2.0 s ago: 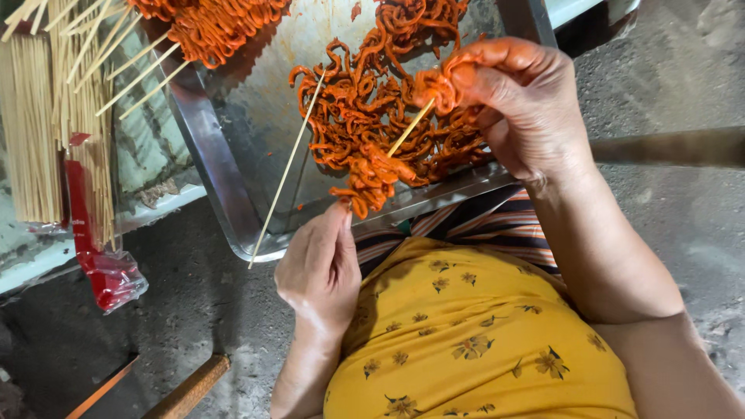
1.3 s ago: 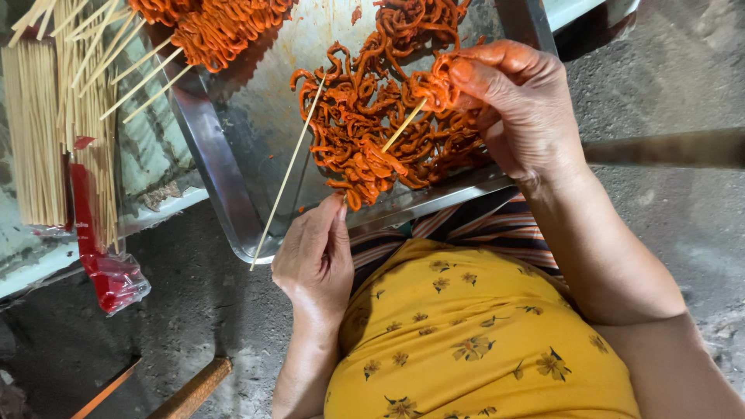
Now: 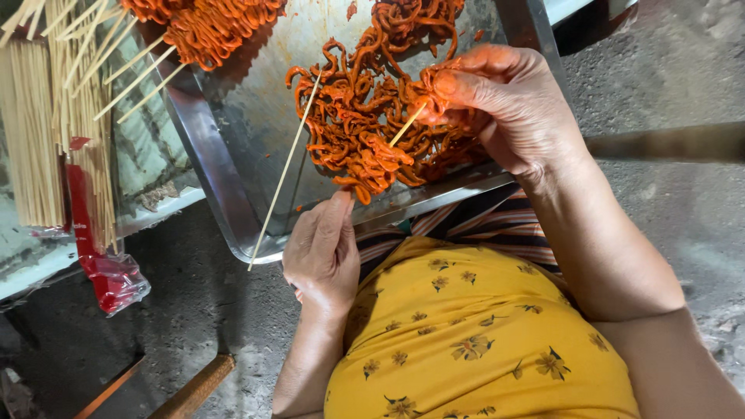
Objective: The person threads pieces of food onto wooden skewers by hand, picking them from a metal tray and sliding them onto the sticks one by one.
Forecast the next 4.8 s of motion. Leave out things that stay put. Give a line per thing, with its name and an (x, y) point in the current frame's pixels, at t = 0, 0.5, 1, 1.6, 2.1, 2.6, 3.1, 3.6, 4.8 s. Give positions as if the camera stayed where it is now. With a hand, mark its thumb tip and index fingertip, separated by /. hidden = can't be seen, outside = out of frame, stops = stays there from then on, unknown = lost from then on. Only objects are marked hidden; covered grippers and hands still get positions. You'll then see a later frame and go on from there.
wooden skewer threaded with orange food: (393, 142) (374, 142) (391, 145) stops
orange marinated intestine strand: (432, 97) (414, 85) (433, 92) (435, 92) (424, 86) (434, 94) (426, 95) (438, 96) (430, 93)
right hand: (455, 80)/(453, 68) (479, 92)/(483, 76) (485, 59)/(481, 55) (480, 72)/(477, 54) (475, 70)/(467, 53) (479, 59)/(468, 59) (473, 73)/(460, 51) (480, 74)/(476, 55) (493, 69)/(468, 53)

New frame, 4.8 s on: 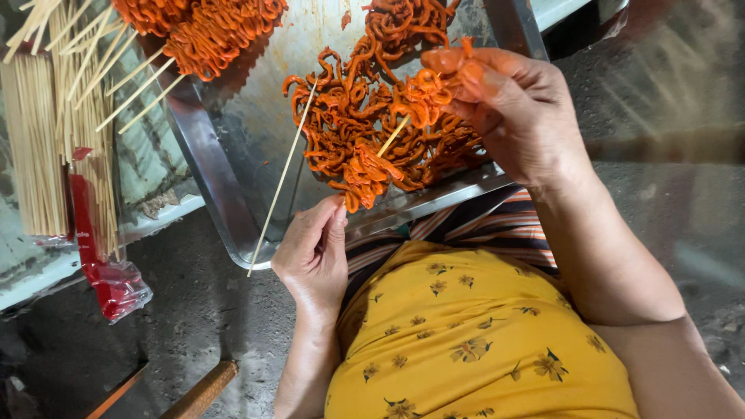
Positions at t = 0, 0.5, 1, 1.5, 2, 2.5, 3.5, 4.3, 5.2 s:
wooden skewer threaded with orange food: (383, 149) (386, 149) (384, 149) (387, 150) (384, 150) (392, 144) (381, 132) stops
orange marinated intestine strand: (424, 97) (427, 98) (426, 96) (427, 99) (417, 94) (408, 109) (384, 125) (376, 127) (374, 141)
right hand: (485, 72)/(460, 57) (465, 82)/(458, 60) (459, 89)/(457, 62) (467, 77)/(466, 67) (446, 53)/(429, 46) (421, 76)/(407, 67) (355, 157)/(353, 119) (392, 123)/(383, 101) (373, 103)/(360, 94)

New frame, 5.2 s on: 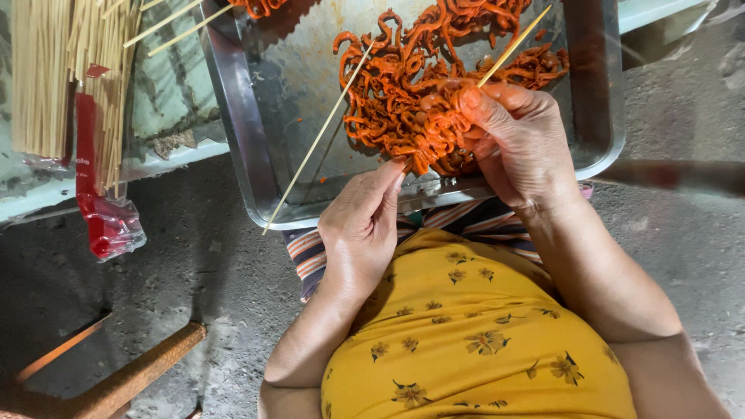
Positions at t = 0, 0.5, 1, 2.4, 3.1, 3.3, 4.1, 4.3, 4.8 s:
wooden skewer threaded with orange food: (461, 107) (461, 105) (460, 108) (388, 109) (373, 94) (376, 98) (380, 91) stops
orange marinated intestine strand: (451, 115) (449, 112) (445, 116) (384, 116) (373, 94) (374, 99) (377, 91) (383, 89) (380, 97)
orange marinated intestine strand: hidden hidden hidden hidden (484, 114) (485, 123) (491, 94) (477, 93) (491, 102)
left hand: (400, 178)/(394, 164) (397, 181)/(393, 165) (394, 180)/(390, 166) (357, 193)/(351, 177) (344, 169)/(340, 155) stops
right hand: (464, 74)/(448, 64) (446, 115)/(448, 77) (458, 103)/(451, 80) (450, 69)/(419, 33) (501, 142)/(512, 125) (520, 122)/(521, 105) (536, 81)/(534, 44) (476, 91)/(494, 73) (496, 138)/(489, 114)

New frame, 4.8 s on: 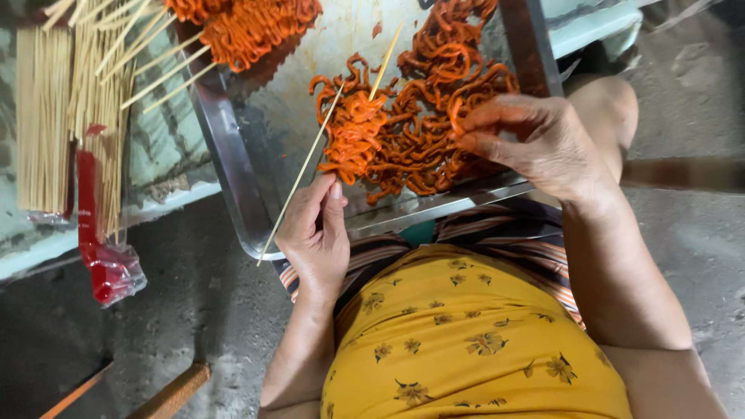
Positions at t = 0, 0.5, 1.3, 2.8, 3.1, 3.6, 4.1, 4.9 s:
wooden skewer threaded with orange food: (365, 113) (375, 119) (427, 133) (429, 130) (432, 131) (428, 128) (430, 129) (419, 133)
orange marinated intestine strand: (362, 116) (373, 121) (414, 142) (419, 142) (421, 143) (417, 141) (419, 141) (409, 145)
orange marinated intestine strand: (462, 113) (465, 143) (511, 82) (496, 84) (495, 84) (490, 80) (485, 88) (486, 85)
left hand: (336, 185)/(332, 176) (344, 187)/(340, 178) (369, 193)/(363, 183) (373, 187)/(368, 176) (373, 188)/(368, 177) (371, 188)/(365, 175) (371, 188)/(365, 177) (363, 192)/(356, 180)
right hand: (471, 145)/(462, 123) (474, 137)/(465, 120) (528, 99)/(523, 71) (516, 68)/(500, 53) (512, 69)/(510, 60) (497, 79)/(502, 64) (501, 82)/(496, 74) (535, 86)/(542, 78)

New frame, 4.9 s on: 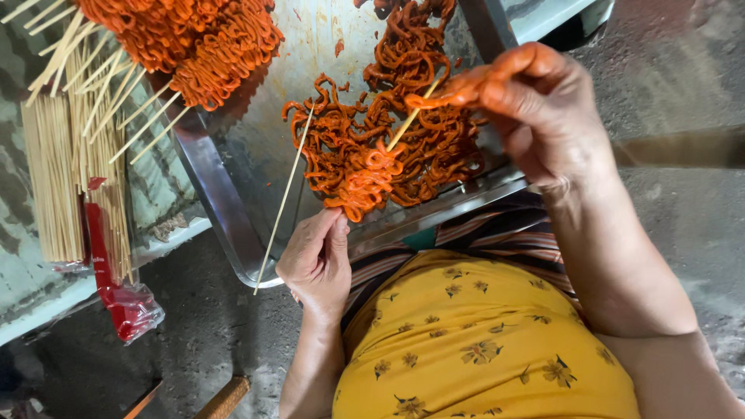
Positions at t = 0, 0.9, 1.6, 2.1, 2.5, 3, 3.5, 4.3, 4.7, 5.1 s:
orange marinated intestine strand: (438, 99) (445, 98) (446, 95) (439, 96) (435, 89) (419, 80) (423, 92) (441, 94) (438, 96) (442, 101)
right hand: (487, 92)/(494, 82) (474, 86)/(468, 71) (473, 74)/(466, 62) (467, 91)/(463, 70) (456, 94)/(459, 71) (444, 104)/(443, 78) (444, 129)/(452, 85) (478, 78)/(478, 64) (472, 86)/(470, 68) (477, 90)/(471, 67)

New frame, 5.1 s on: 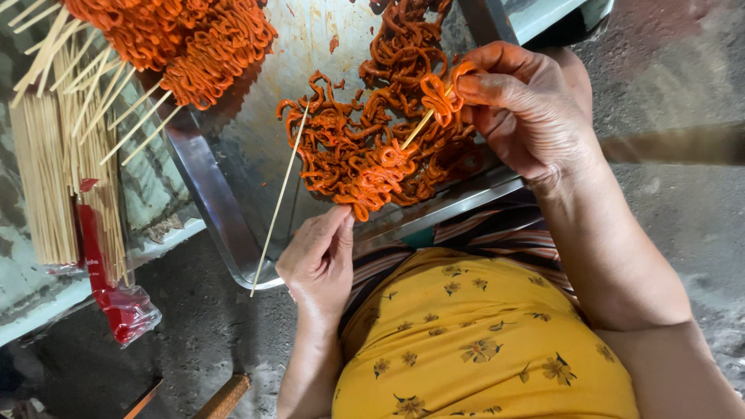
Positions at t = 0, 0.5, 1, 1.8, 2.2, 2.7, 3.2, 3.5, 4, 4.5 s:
wooden skewer threaded with orange food: (403, 147) (402, 143) (399, 144) (399, 143) (402, 144) (397, 144) (401, 147) (394, 144) (392, 143) (386, 143)
orange marinated intestine strand: (442, 95) (446, 89) (438, 89) (433, 89) (435, 97) (423, 101) (426, 104) (417, 98) (417, 98) (409, 92)
right hand: (478, 83)/(472, 61) (469, 77)/(466, 55) (472, 71)/(464, 57) (453, 91)/(461, 72) (463, 86)/(463, 76) (467, 77)/(465, 61) (464, 77)/(456, 61) (463, 80)/(454, 65) (463, 85)/(455, 68) (448, 104)/(438, 83)

